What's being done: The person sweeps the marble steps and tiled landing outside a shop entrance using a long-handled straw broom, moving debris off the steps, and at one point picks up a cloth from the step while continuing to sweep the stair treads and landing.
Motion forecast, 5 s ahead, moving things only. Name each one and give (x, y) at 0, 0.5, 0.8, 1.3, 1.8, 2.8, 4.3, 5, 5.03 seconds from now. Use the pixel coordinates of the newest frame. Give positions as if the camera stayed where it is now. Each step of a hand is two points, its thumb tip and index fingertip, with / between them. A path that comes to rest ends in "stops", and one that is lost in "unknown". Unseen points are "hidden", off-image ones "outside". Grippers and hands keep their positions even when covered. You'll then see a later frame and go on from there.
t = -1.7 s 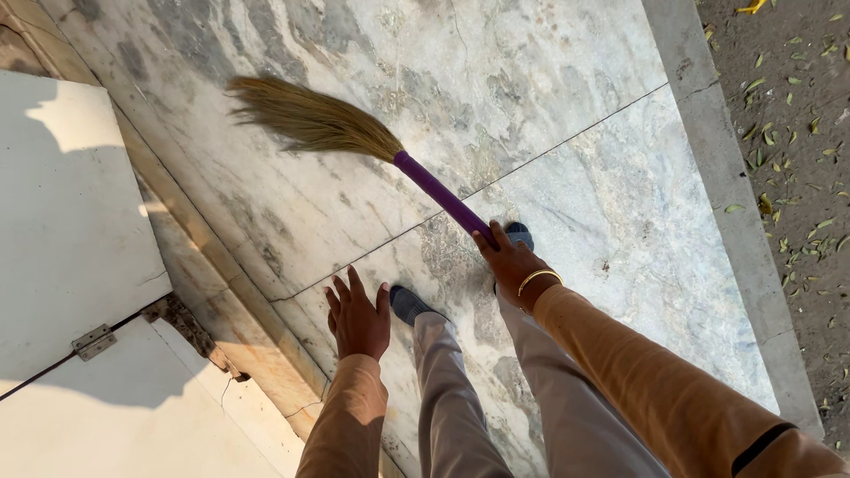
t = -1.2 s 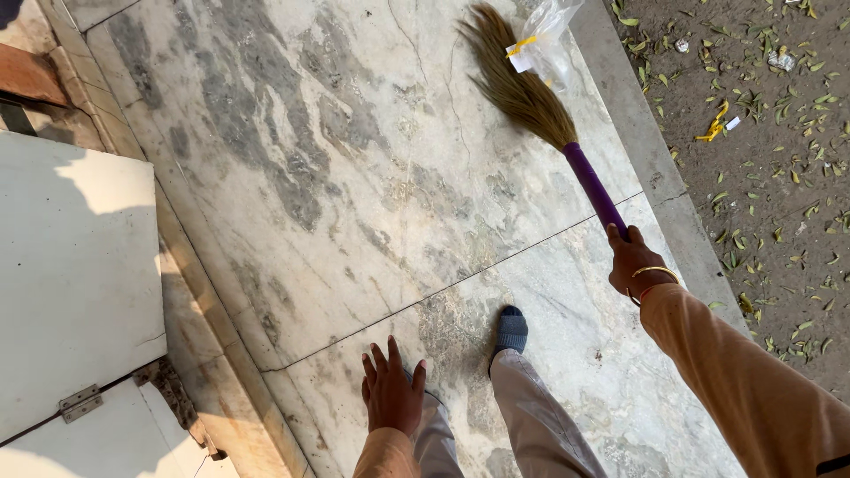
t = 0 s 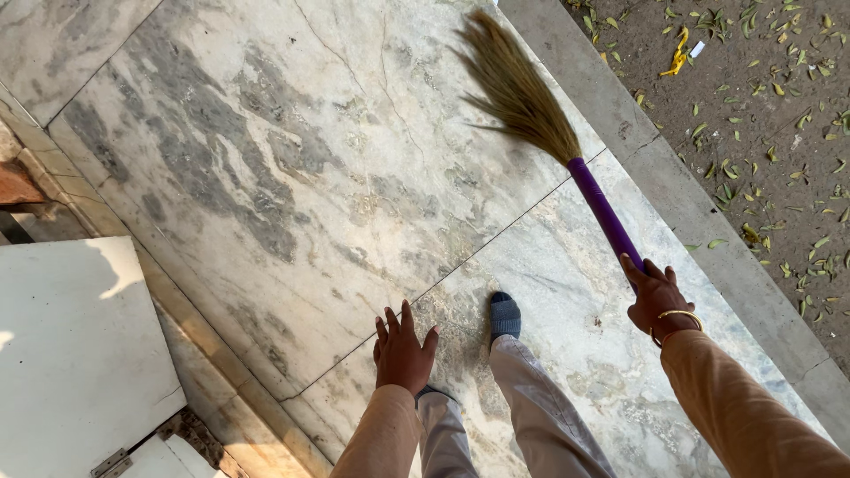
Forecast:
straw broom with purple handle: (580, 173) (503, 164) (445, 221) (427, 225) (420, 227) (387, 262) (522, 125) (269, 308) (268, 308)
left hand: (436, 329)/(402, 302) (500, 335)/(527, 340) (463, 361)/(498, 357) (479, 398)/(473, 372) (491, 423)/(475, 412) (469, 354)/(465, 347) (420, 386)/(425, 380) (370, 359)/(382, 358) (368, 360)/(380, 359)
right hand: (641, 310)/(619, 255) (559, 324)/(541, 262) (469, 356)/(461, 313) (485, 376)/(437, 354) (460, 401)/(468, 385) outside (554, 323)/(556, 323) (407, 414)/(409, 412) (401, 415)/(400, 414)

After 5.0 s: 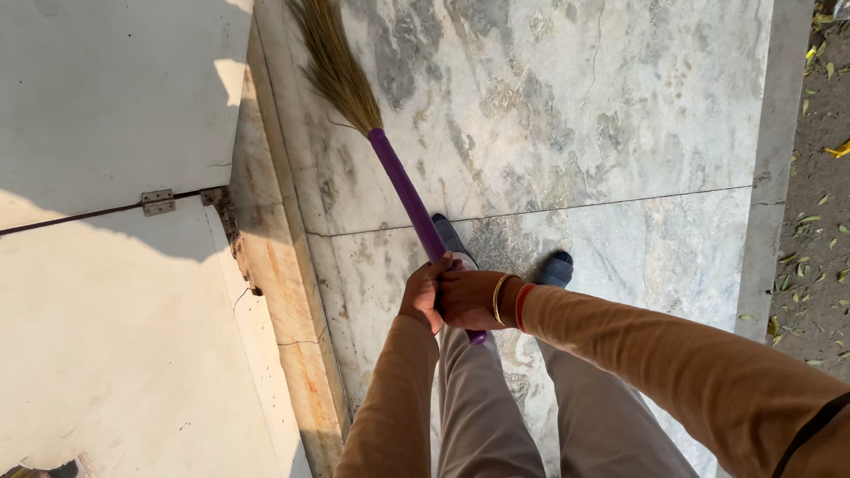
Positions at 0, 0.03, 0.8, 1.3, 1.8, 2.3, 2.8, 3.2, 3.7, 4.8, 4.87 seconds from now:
straw broom with purple handle: (382, 146) (383, 145) (372, 114) (363, 101) (350, 124) (454, 40) outside outside (466, 2) outside outside
left hand: (449, 249)/(455, 254) (446, 249)/(453, 254) (422, 224)/(465, 229) (402, 205)/(392, 207) (374, 249)/(340, 218) (431, 209)/(401, 163) (474, 174)/(434, 137) (514, 137)/(532, 142) (474, 181)/(463, 195) (407, 136)/(392, 132) (419, 135)/(403, 131)
right hand: (464, 315)/(465, 313) (461, 312)/(458, 311) (447, 271)/(448, 208) (472, 244)/(451, 204) (445, 233)/(423, 199) (559, 174)/(532, 132) (658, 154)/(646, 92) (522, 169)/(520, 120) (557, 147)/(572, 99) (493, 95)/(517, 52) (496, 91)/(523, 49)

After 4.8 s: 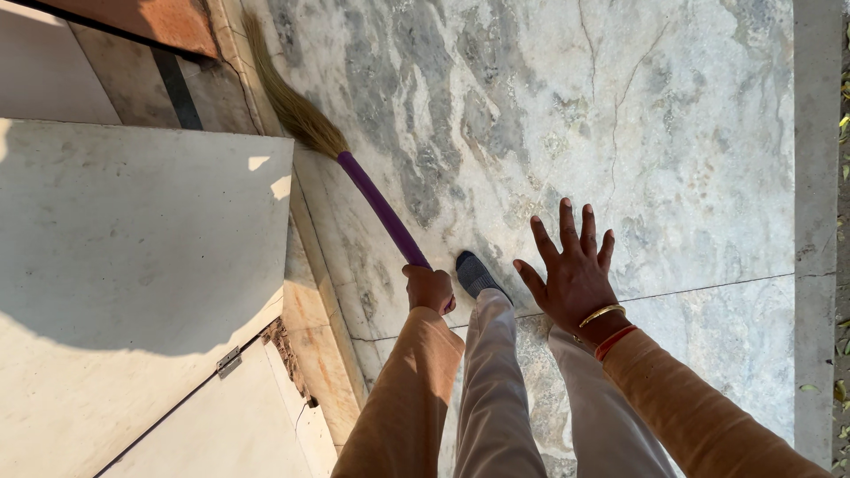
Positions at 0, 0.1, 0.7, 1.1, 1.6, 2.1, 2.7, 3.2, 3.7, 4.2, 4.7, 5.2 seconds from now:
straw broom with purple handle: (351, 165) (364, 155) (577, 101) (802, 169) (714, 187) (494, 179) (464, 155) (568, 81) (600, 69) (568, 29) (346, 31) (305, 79)
left hand: (439, 278)/(424, 271) (450, 277)/(434, 270) (566, 277)/(546, 255) (688, 305)/(688, 299) (583, 327)/(577, 332) (554, 264)/(559, 269) (501, 287)/(469, 234) (401, 272)/(380, 210) (384, 212)/(360, 137) (373, 178)/(351, 95) (306, 164)/(274, 88) (265, 212)/(242, 141)
right hand: (517, 266)/(536, 219) (520, 262)/(541, 216) (599, 230)/(618, 230) (721, 245)/(710, 271) (638, 327)/(656, 306) (565, 363)/(569, 283) (609, 327)/(561, 265) (617, 220)/(571, 137) (649, 198)/(623, 91) (636, 194)/(584, 115) (461, 203)/(407, 157) (356, 171)/(352, 143)

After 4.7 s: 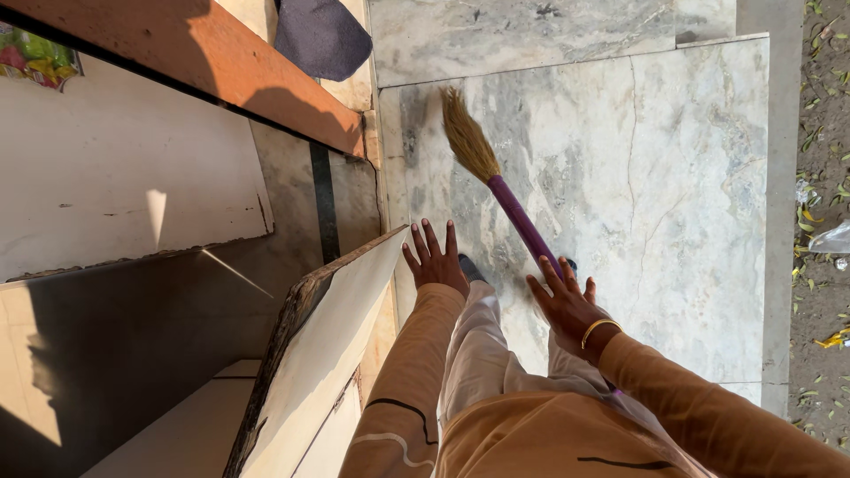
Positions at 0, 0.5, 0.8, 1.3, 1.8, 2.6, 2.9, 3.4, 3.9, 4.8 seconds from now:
straw broom with purple handle: (502, 190) (459, 208) (527, 171) (721, 127) (590, 93) (650, 141) (778, 152) (788, 95) (541, 87) (466, 154)
left hand: (456, 268)/(446, 215) (421, 297)/(415, 246) (432, 290)/(427, 238) (478, 265)/(469, 211) (508, 244)/(501, 192) (490, 221)/(485, 172) (518, 213)/(515, 163) (567, 206)/(545, 160) (635, 135)/(611, 147) (540, 137)/(526, 159)
right hand: (568, 316)/(530, 276) (490, 278)/(482, 255) (560, 254)/(545, 223) (677, 231)/(674, 190) (630, 227)/(601, 191) (669, 229)/(676, 207) (760, 215)/(767, 212) (749, 226)/(773, 203) (623, 218)/(614, 158) (600, 150)/(551, 154)

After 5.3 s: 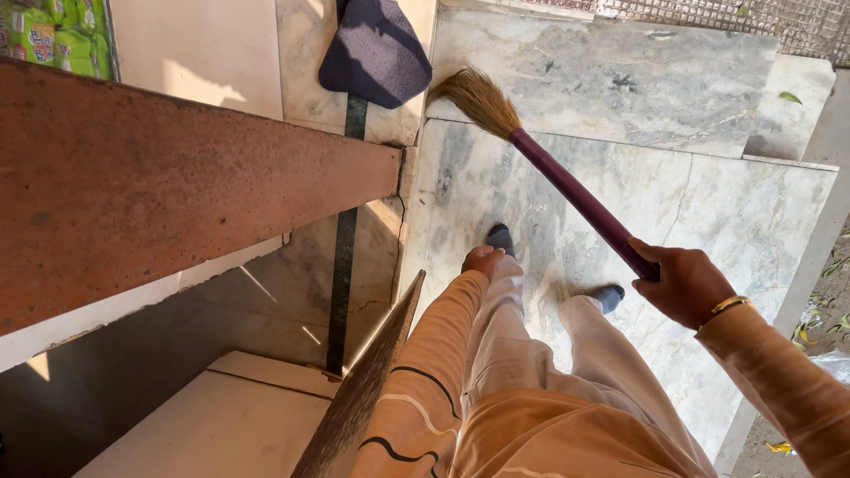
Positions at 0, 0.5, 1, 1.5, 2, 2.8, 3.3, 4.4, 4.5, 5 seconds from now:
straw broom with purple handle: (527, 146) (506, 159) (483, 139) (545, 163) (548, 252) (479, 284) (467, 295) (636, 257) (659, 263) (676, 253)
white hinged door panel: (361, 385) (361, 385) (361, 385) (361, 385) (361, 385) (272, 431) (221, 384) (359, 288) stops
left hand: (515, 235)/(499, 236) (512, 260)/(500, 255) (493, 262)/(496, 261) (527, 241)/(542, 256) (628, 308)/(630, 307) (378, 347)/(375, 314) (340, 328)/(327, 297) (394, 338)/(386, 305) (391, 338)/(385, 305) (465, 330)/(468, 302)
right hand: (634, 285)/(626, 236) (529, 258)/(546, 233) (514, 235)/(517, 221) (589, 356)/(610, 320) (632, 391)/(620, 325) (501, 417)/(508, 357) (482, 390)/(488, 342) (615, 341)/(637, 298) (631, 343)/(657, 302) (633, 370)/(665, 327)

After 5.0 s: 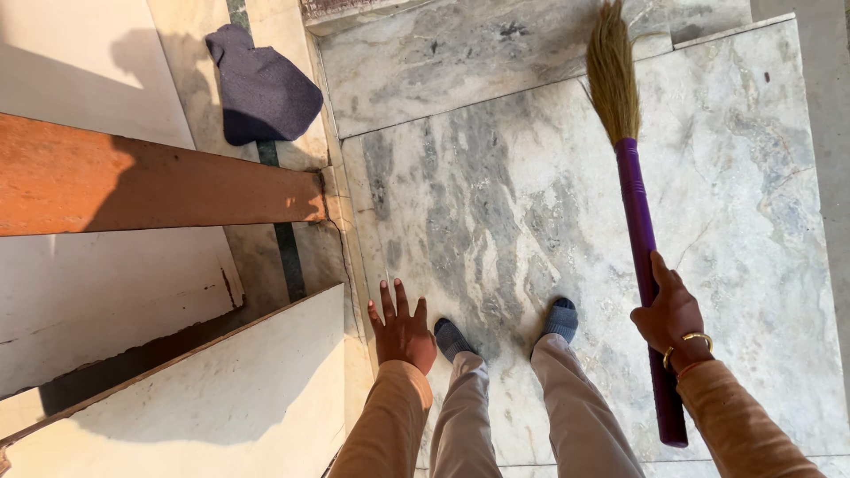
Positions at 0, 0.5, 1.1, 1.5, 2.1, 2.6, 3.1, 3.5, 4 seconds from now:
straw broom with purple handle: (628, 157) (480, 210) (381, 173) (485, 123) (721, 57) (527, 165) (715, 210) outside (770, 51)
left hand: (424, 332)/(420, 299) (458, 299)/(447, 262) (403, 304)/(392, 270) (372, 295)/(364, 265) (421, 269)/(409, 227) (462, 244)/(459, 200) (459, 233)/(453, 192) (492, 199)/(491, 152) (697, 163)/(671, 184)
right hand: (643, 316)/(659, 250) (568, 346)/(546, 284) (459, 266)/(427, 227) (532, 218)/(510, 170) (685, 185)/(710, 129) (607, 313)/(574, 258) (764, 350)/(744, 287) (795, 308)/outside (725, 226)/(759, 182)

